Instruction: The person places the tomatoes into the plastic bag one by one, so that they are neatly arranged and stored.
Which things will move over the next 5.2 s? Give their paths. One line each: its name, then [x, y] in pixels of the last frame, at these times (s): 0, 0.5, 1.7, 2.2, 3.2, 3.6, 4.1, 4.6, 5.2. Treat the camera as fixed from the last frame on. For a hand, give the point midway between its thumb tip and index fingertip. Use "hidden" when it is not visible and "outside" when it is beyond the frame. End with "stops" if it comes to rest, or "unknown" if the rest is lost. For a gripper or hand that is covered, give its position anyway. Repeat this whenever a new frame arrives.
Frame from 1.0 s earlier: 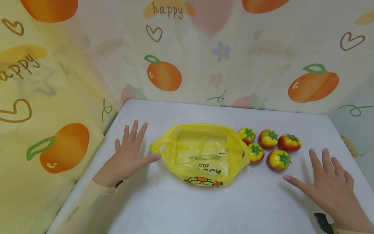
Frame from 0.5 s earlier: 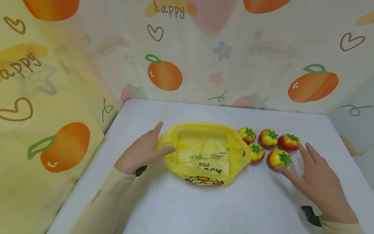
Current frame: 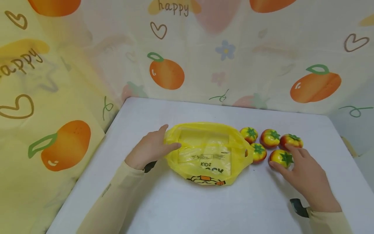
red-yellow tomato: [280, 160] [280, 159] [239, 134] [202, 135] [190, 140] [189, 140] [188, 142] [188, 142] [192, 141]
left hand: [170, 134] [169, 137] [168, 141] [168, 141] [168, 141] [168, 143] stops
right hand: [274, 157] [271, 158] [231, 132] [193, 133] [183, 138] [181, 140] [182, 141] [181, 141] [189, 141]

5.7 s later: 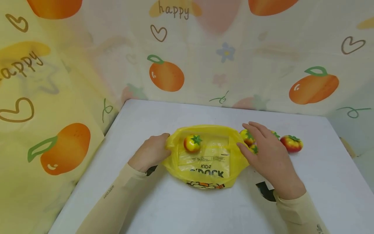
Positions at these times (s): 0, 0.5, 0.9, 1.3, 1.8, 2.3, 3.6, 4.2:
red-yellow tomato: [254, 151] [254, 151] [257, 153] [256, 152] [256, 154] [258, 153] [217, 135] [209, 140]
right hand: [237, 136] [250, 151] [249, 153] [249, 152] [247, 153] [248, 152] [210, 133] [202, 138]

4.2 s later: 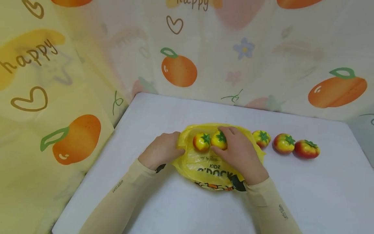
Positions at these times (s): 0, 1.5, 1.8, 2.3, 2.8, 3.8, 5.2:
right hand: [213, 138] [211, 141] [211, 141] [210, 142] [215, 139] [258, 131] [252, 135]

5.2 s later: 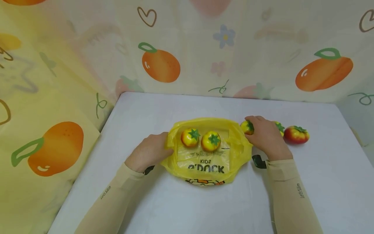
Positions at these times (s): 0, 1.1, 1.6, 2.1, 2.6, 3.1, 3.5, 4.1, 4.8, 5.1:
red-yellow tomato: [248, 128] [254, 120] [234, 126] [216, 135] [192, 153] [183, 161] [183, 158] [182, 160] [186, 158] [186, 158]
right hand: [241, 127] [244, 119] [225, 125] [207, 136] [182, 154] [175, 160] [175, 157] [174, 160] [183, 151] [213, 133]

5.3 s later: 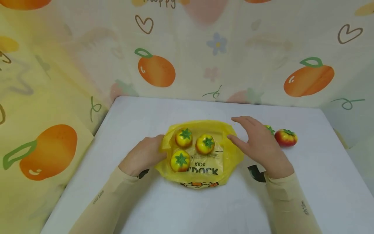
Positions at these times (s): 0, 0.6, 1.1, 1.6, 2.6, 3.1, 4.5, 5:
red-yellow tomato: [268, 131] [268, 131] [263, 133] [262, 133] [259, 128] [252, 124] [198, 160] [197, 162]
right hand: [227, 128] [253, 126] [255, 130] [254, 131] [249, 127] [242, 125] [189, 160] [187, 163]

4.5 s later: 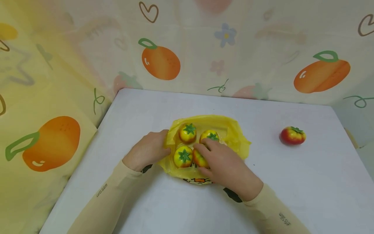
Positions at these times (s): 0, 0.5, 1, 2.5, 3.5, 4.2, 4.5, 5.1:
mostly red tomato: [292, 136] [292, 136] [292, 136] [292, 136] [292, 136] [299, 131] stops
right hand: [193, 157] [191, 159] [191, 160] [232, 128] [279, 127] [281, 131] [282, 133] [282, 134]

